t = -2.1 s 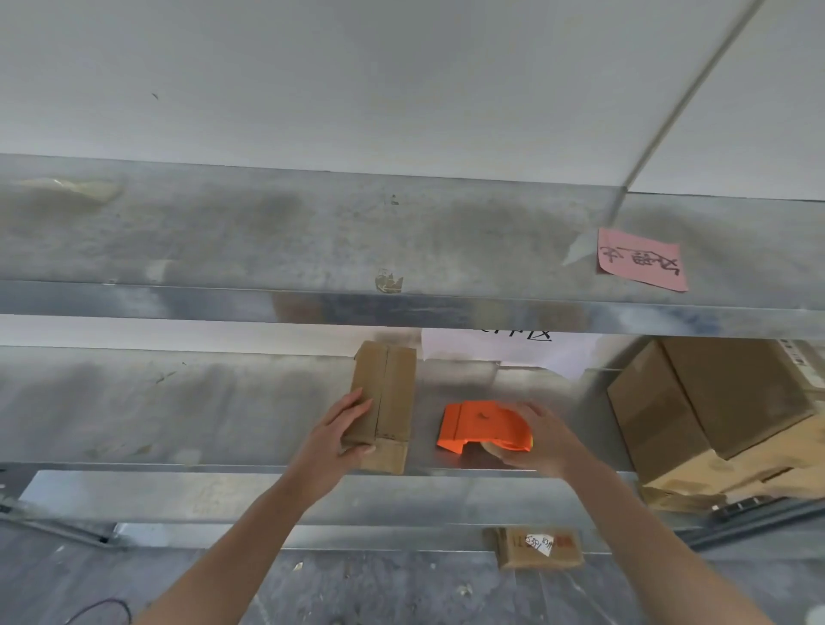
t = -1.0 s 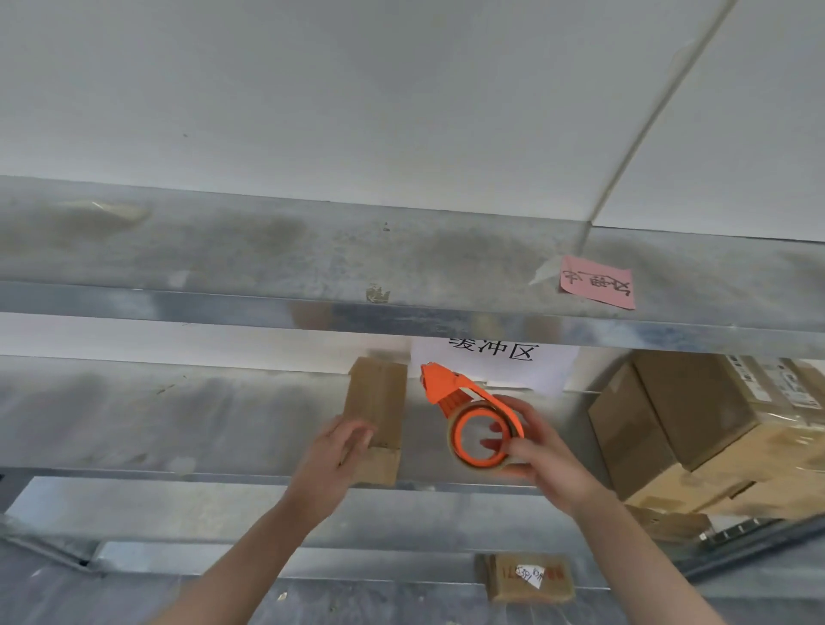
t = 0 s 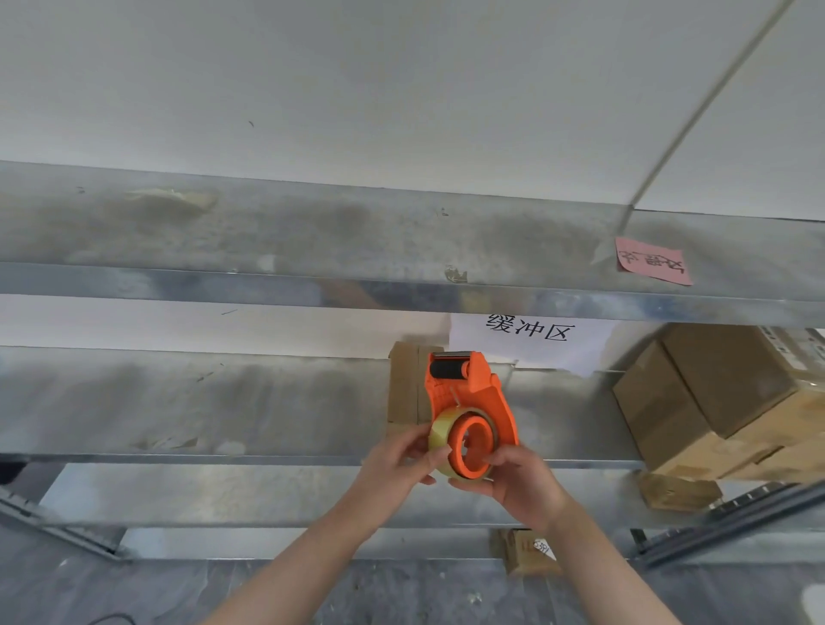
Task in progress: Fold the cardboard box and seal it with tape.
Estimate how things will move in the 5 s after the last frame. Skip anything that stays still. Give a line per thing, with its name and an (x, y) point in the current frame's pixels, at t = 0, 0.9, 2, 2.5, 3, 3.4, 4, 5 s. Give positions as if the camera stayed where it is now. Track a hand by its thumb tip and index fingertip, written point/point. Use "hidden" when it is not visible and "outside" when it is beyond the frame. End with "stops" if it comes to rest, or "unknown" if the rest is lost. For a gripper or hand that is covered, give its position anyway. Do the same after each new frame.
orange tape dispenser with tape roll: (469, 412) (493, 392) (500, 384) (474, 399) (470, 401) (478, 393) (476, 373) (496, 370)
left hand: (454, 446)/(451, 432) (492, 431)/(488, 414) (481, 400)/(470, 417) (453, 410)/(460, 429) (443, 418)/(451, 426) (456, 404)/(459, 419) (491, 413)/(492, 414) (522, 427)/(513, 422)
right hand: (477, 460)/(454, 434) (495, 443)/(463, 426) (500, 426)/(482, 409) (510, 434)/(499, 390) (502, 436)/(494, 392) (490, 433)/(477, 412) (510, 406)/(510, 386) (525, 416)/(512, 401)

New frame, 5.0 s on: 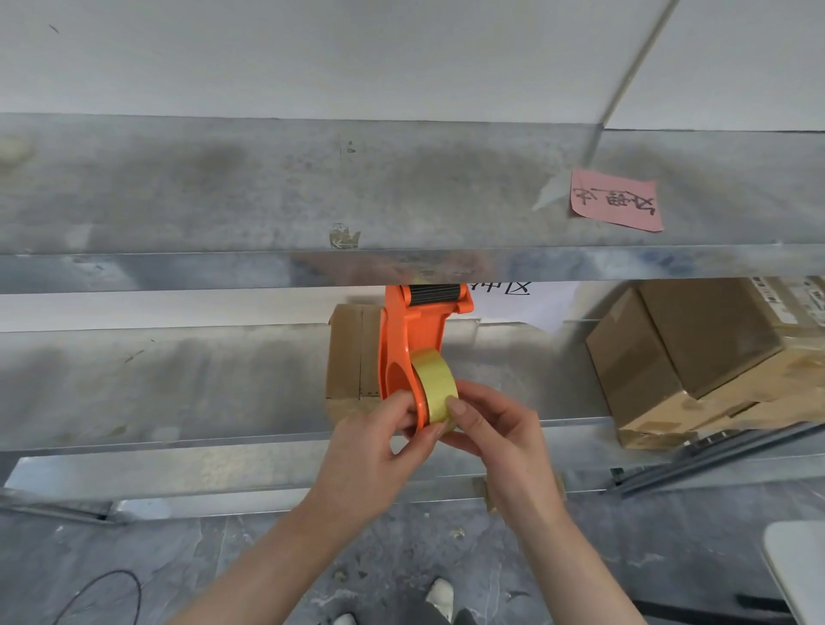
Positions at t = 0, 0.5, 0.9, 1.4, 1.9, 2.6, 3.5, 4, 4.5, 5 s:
orange tape dispenser with tape roll: (418, 350) (420, 353) (426, 361) (429, 372) (431, 380) (437, 384) (434, 375) (460, 370) (444, 395) (435, 403)
left hand: (443, 421)/(438, 412) (434, 424)/(433, 412) (442, 436)/(439, 427) (448, 452)/(444, 438) (443, 457)/(445, 446) (447, 466)/(448, 452) (448, 457)/(445, 446) (443, 429)/(430, 415) (412, 419)/(434, 410) (392, 431)/(421, 430)
right hand: (451, 404)/(440, 385) (430, 411)/(419, 389) (434, 416)/(421, 404) (439, 427)/(427, 413) (441, 435)/(425, 415) (445, 441)/(427, 418) (442, 408)/(423, 407) (433, 446)/(431, 408) (439, 468)/(430, 434) (437, 480)/(430, 450)

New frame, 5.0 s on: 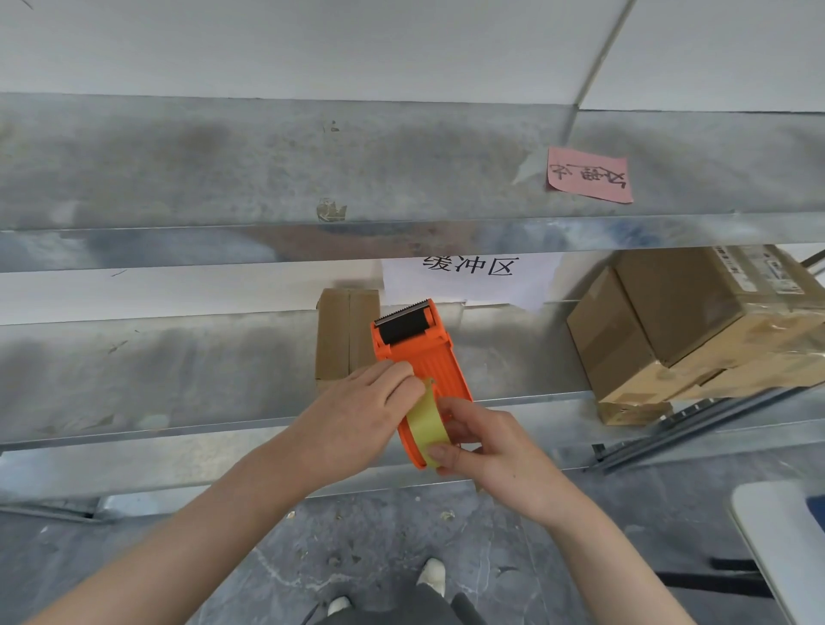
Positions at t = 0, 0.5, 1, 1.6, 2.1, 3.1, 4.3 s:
orange tape dispenser with tape roll: (423, 374) (435, 351) (438, 343) (447, 346) stops
left hand: (382, 402)/(410, 400) (458, 431)/(438, 410) (479, 431)/(471, 407) (478, 449)/(467, 438) (478, 450)/(463, 440) (474, 443)/(465, 431) (462, 439)/(450, 425)
right hand: (426, 444)/(419, 418) (455, 409)/(432, 395) (462, 406)/(443, 401) (472, 421)/(442, 407) (480, 412)/(439, 403) (484, 396)/(440, 393) (470, 403)/(434, 400)

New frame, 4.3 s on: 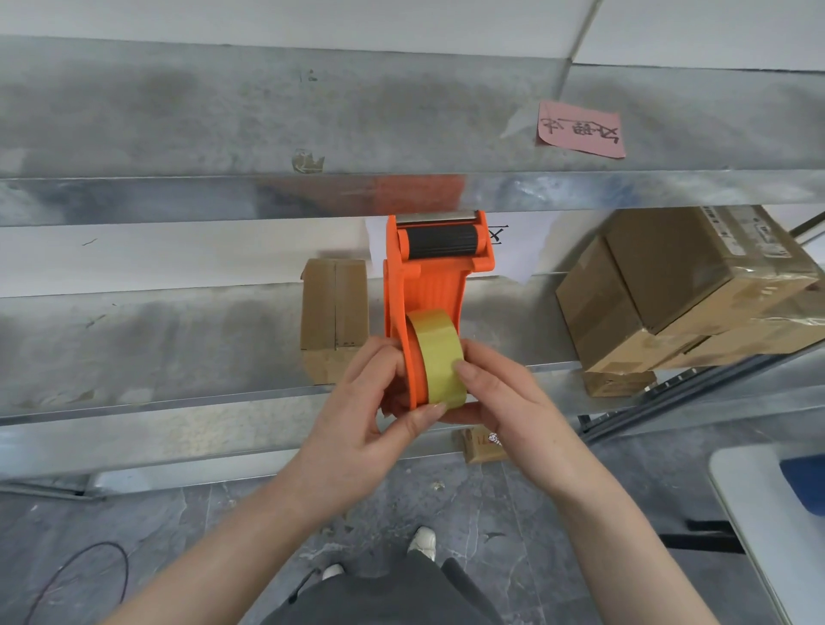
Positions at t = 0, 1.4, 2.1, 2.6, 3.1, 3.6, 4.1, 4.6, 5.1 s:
orange tape dispenser with tape roll: (431, 307) (444, 304) (445, 326) (436, 320) (421, 344) (400, 346) (399, 320) (342, 314) (346, 314)
left hand: (447, 399)/(435, 386) (416, 368)/(431, 357) (399, 326)/(393, 349) (421, 350)/(414, 365) (364, 357)/(356, 366) (330, 331)/(320, 347) (281, 293)/(275, 300) (233, 312)/(242, 323) (228, 306)/(264, 351)
right hand: (456, 364)/(420, 363) (434, 392)/(429, 373) (440, 397)/(440, 384) (431, 390)/(436, 382) (451, 404)/(436, 376) (438, 404)/(426, 364) (435, 373)/(418, 341) (407, 361)/(363, 333) (407, 261)/(401, 281)

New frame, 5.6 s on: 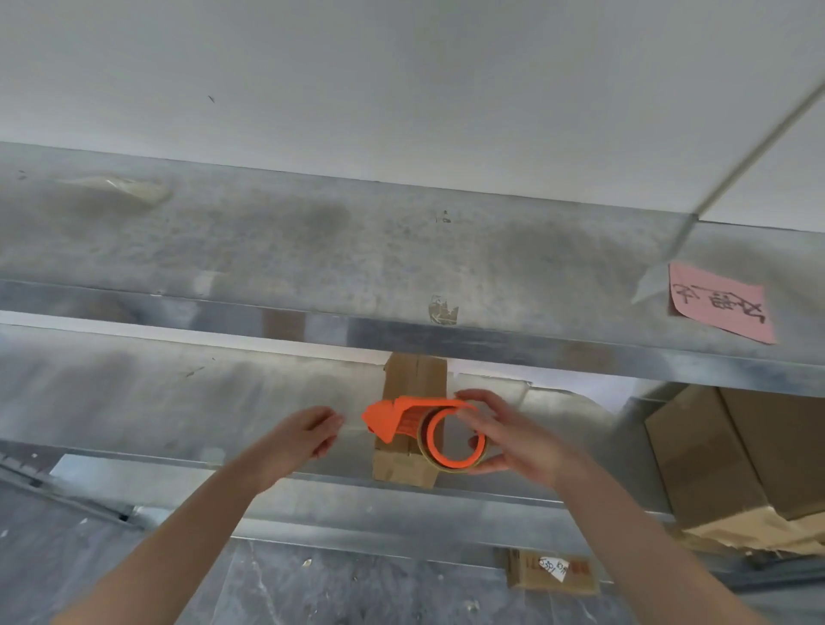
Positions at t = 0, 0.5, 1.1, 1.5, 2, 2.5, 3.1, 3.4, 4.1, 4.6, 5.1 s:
small narrow cardboard box: (412, 387) (412, 387) (412, 387) (412, 387) (445, 421) (457, 425) (444, 416) (434, 419) (416, 412) (410, 420) (409, 421)
orange tape dispenser with tape roll: (427, 427) (528, 462) (516, 466) (500, 463) (524, 469) (502, 464) (494, 456) (505, 457) stops
left hand: (339, 416)/(332, 437) (334, 422)/(324, 433) (360, 441)/(362, 455) (364, 433)/(355, 419) (409, 455)/(411, 423) (416, 463)/(416, 425) (411, 447)/(412, 425) (385, 463)/(412, 416) (387, 448)/(399, 428) (393, 451)/(408, 426) (413, 468)/(410, 394)
right hand: (454, 416)/(453, 398) (572, 517)/(560, 428) (559, 510)/(538, 432) (534, 501)/(521, 426) (551, 512)/(541, 436) (533, 495)/(506, 429) (502, 487)/(494, 430) (449, 455)/(428, 433) (430, 458)/(428, 442) (432, 458)/(425, 441) (421, 472)/(455, 409)

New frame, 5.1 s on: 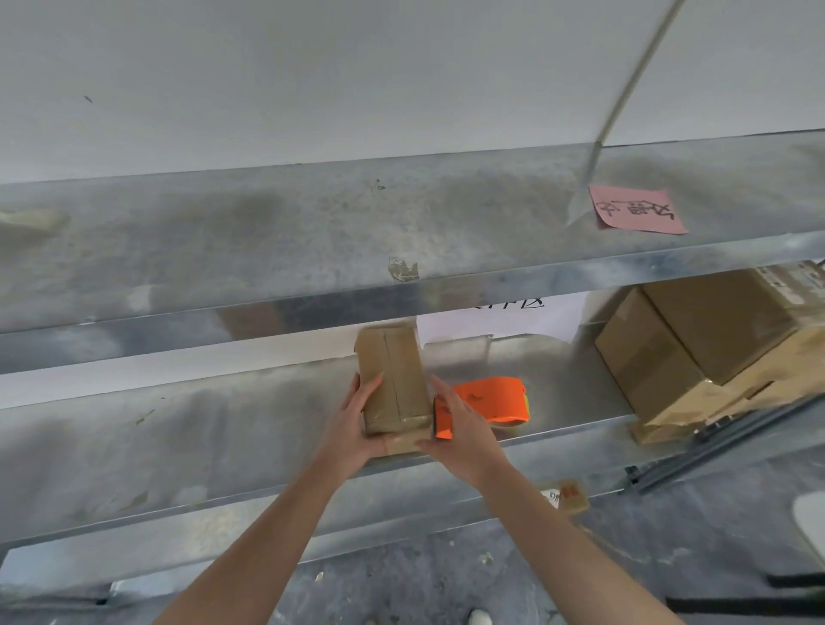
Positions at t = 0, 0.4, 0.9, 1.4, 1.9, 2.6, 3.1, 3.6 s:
small narrow cardboard box: (394, 387) (390, 415) (621, 418) outside (788, 367) (758, 351) outside outside
left hand: (405, 441)/(384, 372) (388, 465)/(377, 391) (555, 449)/(542, 360) (706, 461)/(668, 377) (684, 403)/(637, 341) (646, 395)/(616, 338) (694, 395)/(659, 332) outside/(746, 295)
right hand: (414, 441)/(431, 374) (459, 462)/(475, 395) (642, 433)/(647, 367) outside (799, 461)/(793, 403) (763, 438)/(779, 387) (796, 416)/(813, 370) (821, 370)/outside

